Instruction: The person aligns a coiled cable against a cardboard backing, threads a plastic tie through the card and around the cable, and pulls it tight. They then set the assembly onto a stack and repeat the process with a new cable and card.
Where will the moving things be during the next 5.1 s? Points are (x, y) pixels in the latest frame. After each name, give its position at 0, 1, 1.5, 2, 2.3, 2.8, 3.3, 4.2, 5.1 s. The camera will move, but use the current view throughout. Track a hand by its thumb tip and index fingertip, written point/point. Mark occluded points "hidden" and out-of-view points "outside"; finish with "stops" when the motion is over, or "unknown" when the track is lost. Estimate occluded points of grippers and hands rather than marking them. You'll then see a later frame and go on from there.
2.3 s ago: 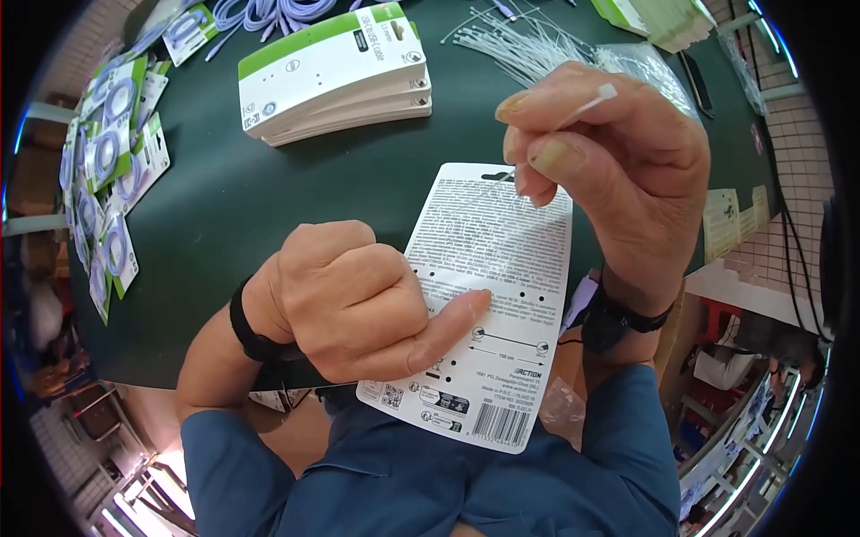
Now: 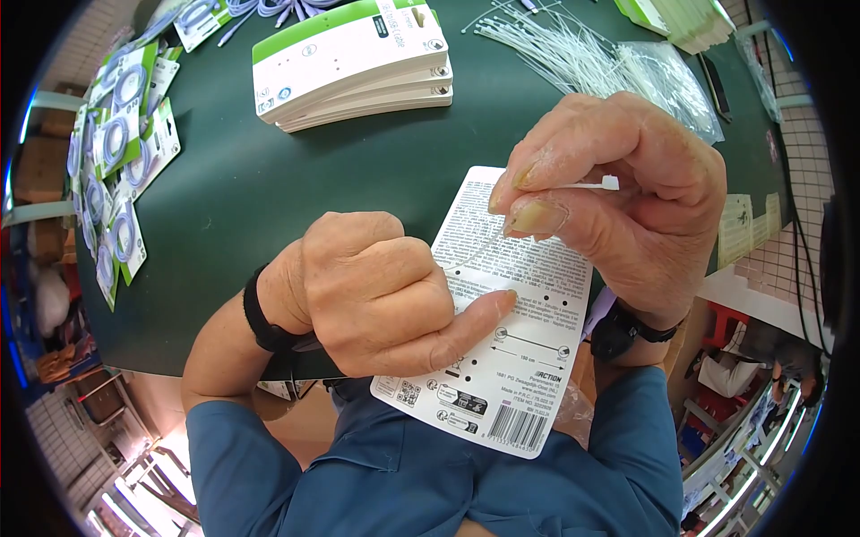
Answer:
green and white backing card: hidden (455, 211) (402, 19) (415, 39) (413, 45) (412, 43) (426, 50) (434, 31) (438, 35)
coiled purple cable: hidden (495, 229) (384, 15) (421, 40) (423, 47) (427, 44) (440, 47) (435, 35) (439, 39)
white zip tie: (564, 187) (517, 172) (375, 168) (411, 167) (427, 157) (438, 159) (452, 146) (427, 184) (416, 198)
right hand: (508, 211)/(535, 178) (596, 77)/(602, 49) (448, 177)/(444, 179) (440, 148)/(427, 127) (426, 143)/(422, 132) (433, 123)/(435, 122) (444, 125)/(443, 119) (419, 195)/(428, 182) (411, 242)/(430, 233)

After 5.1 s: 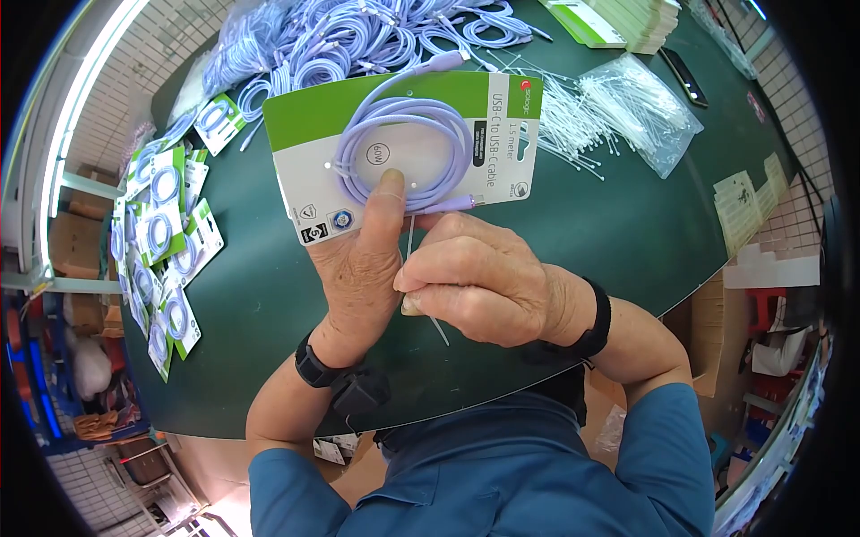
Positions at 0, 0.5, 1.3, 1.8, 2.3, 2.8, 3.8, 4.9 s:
green and white backing card: (403, 150) (409, 155) (421, 162) (419, 159) (413, 156) (405, 152) (417, 162) (432, 165)
coiled purple cable: (404, 153) (409, 156) (428, 164) (431, 163) (426, 161) (420, 157) (433, 168) (437, 169)
white zip tie: (410, 275) (413, 273) (442, 151) (448, 177) (435, 234) (439, 234) (442, 227) (435, 225)
left hand: (391, 168)/(367, 112) (395, 178)/(368, 117) (425, 184)/(415, 160) (425, 185)/(419, 167) (417, 186)/(407, 166) (410, 183)/(400, 161) (422, 192)/(415, 175) (424, 190)/(421, 173)
right hand: (414, 306)/(420, 299) (409, 294)/(420, 289) (449, 174)/(441, 162) (456, 200)/(424, 194) (454, 228)/(426, 223) (454, 228)/(440, 212) (453, 203)/(440, 200) (453, 210)/(446, 204)

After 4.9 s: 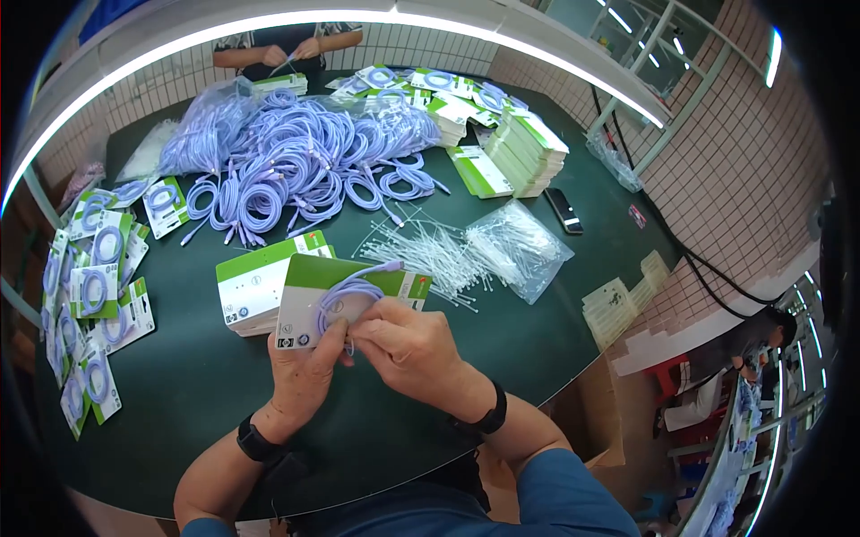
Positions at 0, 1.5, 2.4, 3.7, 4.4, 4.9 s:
green and white backing card: (349, 303) (370, 333) (388, 345) (358, 350) (327, 291) (335, 348)
coiled purple cable: (352, 306) (368, 344) (380, 348) (365, 376) (319, 313) (327, 364)
white zip tie: (349, 346) hidden hidden (371, 321) (348, 359) (333, 385)
left hand: (343, 321)/(340, 308) (356, 344)/(338, 302) (391, 380)/(370, 327) (364, 360)/(354, 347) (316, 320)/(301, 288) (306, 358)/(285, 291)
right hand: (362, 337)/(359, 332) (391, 317)/(365, 295) (363, 322)/(356, 309) (372, 330)/(372, 332) (383, 302)/(380, 273) (376, 336)/(365, 306)

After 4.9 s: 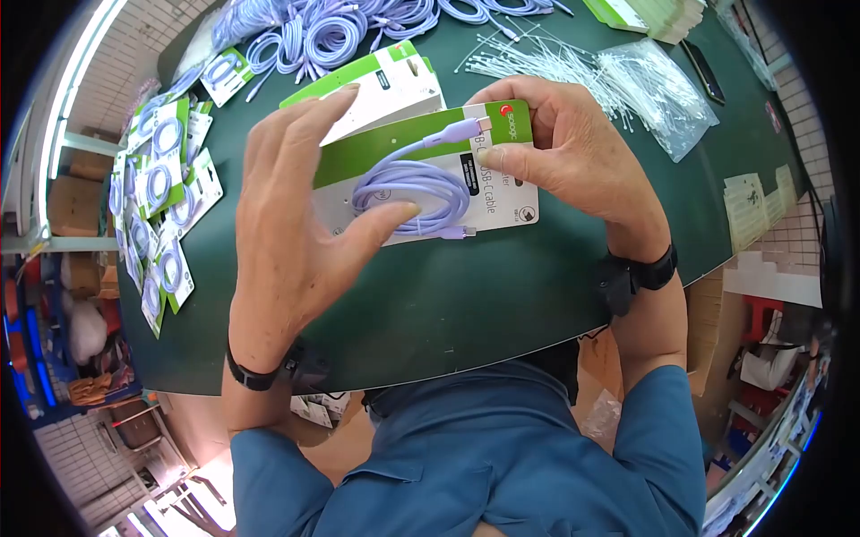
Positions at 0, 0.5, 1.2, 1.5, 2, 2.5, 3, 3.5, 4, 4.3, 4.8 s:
green and white backing card: (423, 175) (440, 199) (424, 189) (422, 175) (418, 175) (418, 172) (458, 177) (464, 189) (475, 192) (493, 188) (483, 186)
coiled purple cable: (411, 197) (422, 210) (422, 202) (433, 187) (428, 186) (424, 183) (435, 199) (442, 206) (455, 212) (475, 205) (460, 204)
white zip tie: (418, 227) (436, 239) (421, 180) (415, 155) (416, 153) (414, 150) (437, 156) (437, 167) (459, 166) (476, 163) (458, 164)
left hand: (376, 188)/(333, 91) (409, 211)/(404, 164) (402, 206)/(410, 169) (404, 199)/(411, 178) (406, 204)/(406, 180) (399, 193)/(397, 178) (403, 196)/(401, 187) (414, 208)/(412, 199) (421, 209)/(422, 202) (438, 200)/(442, 194) (432, 203)/(431, 195)
right hand: (484, 157)/(468, 115) (481, 173)/(467, 138) (453, 179)/(447, 165) (454, 178)/(446, 165) (450, 178)/(443, 164) (449, 174)/(442, 157) (538, 87)/(537, 77) (545, 102)/(553, 101) (549, 105)/(551, 102) (558, 110)/(557, 110) (558, 117)/(561, 114)

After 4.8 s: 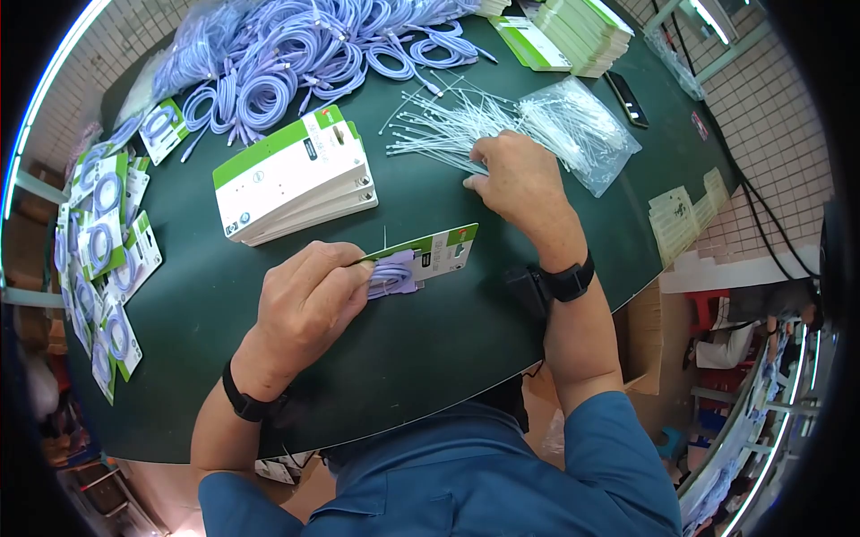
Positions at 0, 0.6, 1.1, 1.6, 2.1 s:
white zip tie: hidden hidden hidden (475, 190) (441, 193)
right hand: (479, 172)/(482, 169) (436, 151)/(444, 149) (453, 169)/(458, 162) (453, 171)/(453, 163) (418, 185)/(425, 194)

